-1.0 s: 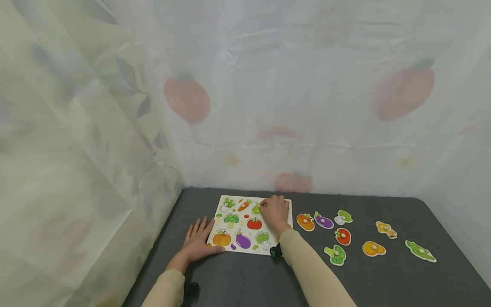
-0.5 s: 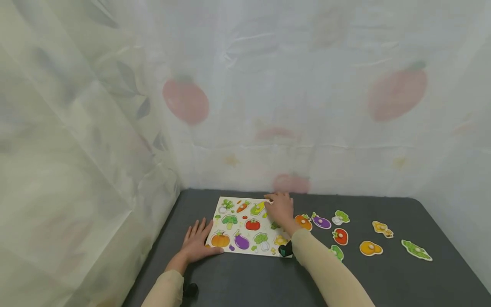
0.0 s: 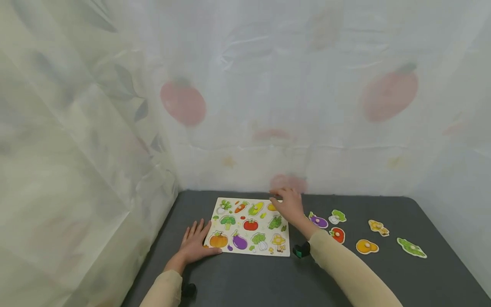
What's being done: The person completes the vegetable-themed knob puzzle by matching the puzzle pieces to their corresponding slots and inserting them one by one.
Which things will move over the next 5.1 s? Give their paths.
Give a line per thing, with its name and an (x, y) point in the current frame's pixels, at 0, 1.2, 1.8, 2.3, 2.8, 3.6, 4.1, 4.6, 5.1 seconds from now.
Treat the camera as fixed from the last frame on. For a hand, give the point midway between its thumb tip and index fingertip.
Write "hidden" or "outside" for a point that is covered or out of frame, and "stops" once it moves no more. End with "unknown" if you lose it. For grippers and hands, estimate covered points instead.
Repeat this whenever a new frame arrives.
right hand: (265, 196) (362, 224) (364, 249) (363, 249) stops

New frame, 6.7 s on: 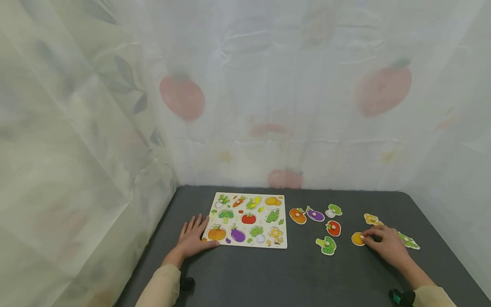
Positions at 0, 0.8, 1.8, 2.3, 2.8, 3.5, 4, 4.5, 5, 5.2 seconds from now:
yellow-orange potato puzzle piece: (361, 239) (312, 209) (274, 201) stops
right hand: (357, 240) (309, 210) (274, 201) (271, 202) (269, 201) (269, 201) (269, 202) (276, 197) (300, 197) (309, 204)

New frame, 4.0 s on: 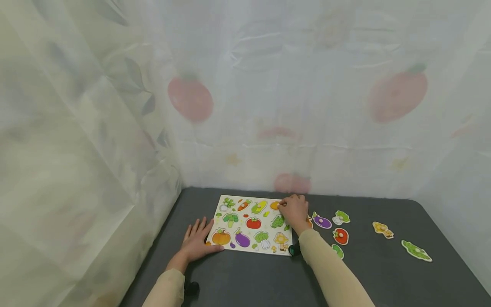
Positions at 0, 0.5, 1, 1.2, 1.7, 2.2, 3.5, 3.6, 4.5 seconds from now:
right hand: (274, 206) (281, 201) (306, 203) (316, 211) (333, 235) (332, 251) (330, 254) stops

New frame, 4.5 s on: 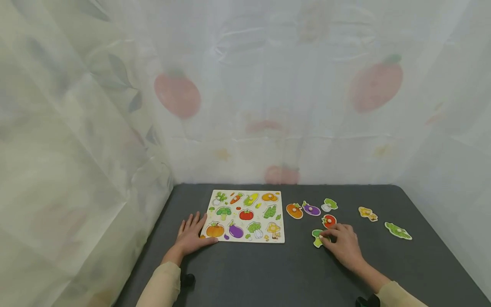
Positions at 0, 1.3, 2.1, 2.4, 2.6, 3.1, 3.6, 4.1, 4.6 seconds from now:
green broccoli puzzle piece: (320, 237) (320, 238) (307, 221) (283, 211) (269, 210) (245, 209) (231, 211) (226, 212) (225, 212)
right hand: (316, 239) (317, 241) (304, 223) (279, 213) (264, 211) (240, 210) (225, 212) (221, 212) (219, 212)

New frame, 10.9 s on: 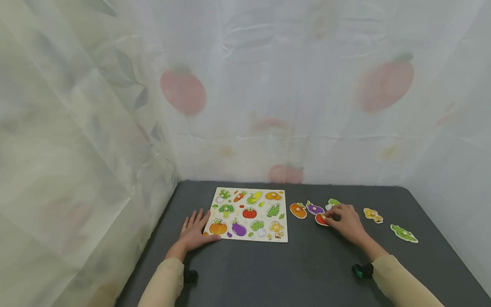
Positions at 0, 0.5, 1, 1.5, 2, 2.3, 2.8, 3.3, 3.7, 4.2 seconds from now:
red tomato puzzle piece: (323, 219) (290, 213) (264, 214) (254, 212) (250, 213) stops
right hand: (320, 220) (286, 213) (259, 214) (249, 212) (244, 213) (244, 213) (244, 213) (244, 213) (244, 213) (247, 210)

